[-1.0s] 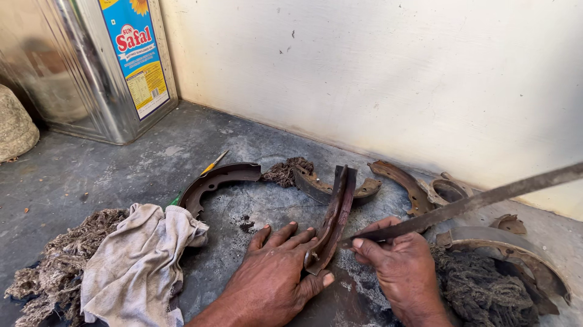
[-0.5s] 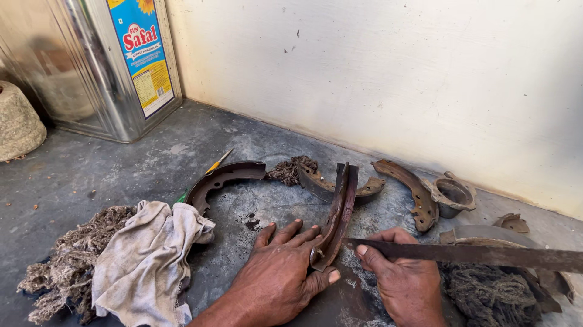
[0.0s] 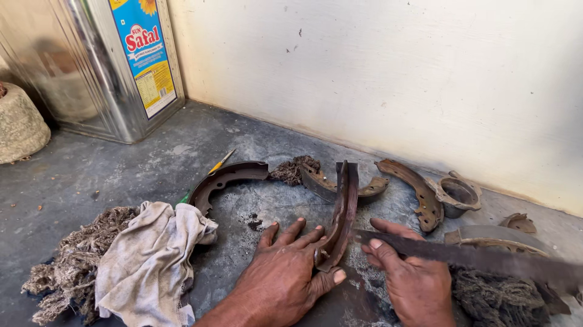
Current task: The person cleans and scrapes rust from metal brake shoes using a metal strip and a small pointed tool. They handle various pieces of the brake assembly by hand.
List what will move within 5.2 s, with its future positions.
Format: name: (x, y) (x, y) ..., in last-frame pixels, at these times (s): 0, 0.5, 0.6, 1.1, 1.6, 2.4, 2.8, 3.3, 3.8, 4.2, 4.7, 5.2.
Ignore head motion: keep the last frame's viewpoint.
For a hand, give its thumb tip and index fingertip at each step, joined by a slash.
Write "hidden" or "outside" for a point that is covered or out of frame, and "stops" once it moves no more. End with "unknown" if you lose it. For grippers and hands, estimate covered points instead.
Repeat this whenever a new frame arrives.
long flat metal strip: (474, 257) (474, 273) (472, 278) (472, 267) (470, 267) (468, 246) (469, 256) (464, 258) (468, 265) (477, 265) (468, 262) (472, 261)
left hand: (345, 275)/(333, 237) (341, 278)/(335, 231) (343, 277)/(335, 234) (341, 275)/(328, 236) (342, 275)/(334, 230) (337, 284)/(333, 230) (338, 271)/(331, 236) (333, 272)/(329, 233) (336, 272)/(329, 232) stops
right hand: (375, 238)/(374, 225) (365, 252)/(365, 242) (362, 252)/(361, 244) (372, 249)/(369, 241) (363, 259)/(358, 254) (365, 252)/(359, 249) (373, 252)/(367, 246) (356, 258)/(353, 244) (365, 251)/(362, 245) (383, 246)/(377, 237) (358, 245)/(359, 237) (367, 249)/(368, 236)

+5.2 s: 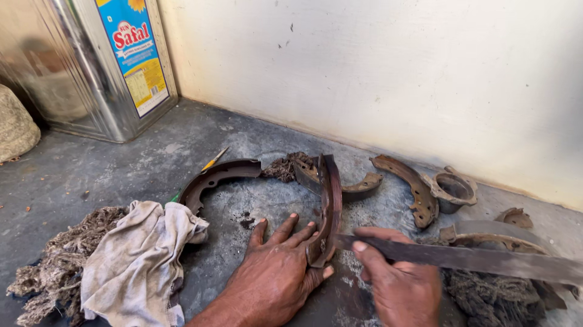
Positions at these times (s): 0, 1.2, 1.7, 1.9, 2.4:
long flat metal strip: (462, 258) (458, 250) (470, 262) (470, 269) (469, 256)
right hand: (358, 247)/(359, 234) (344, 237)/(348, 231) (365, 229)/(367, 222) (351, 235)/(354, 227) (362, 237)/(360, 224)

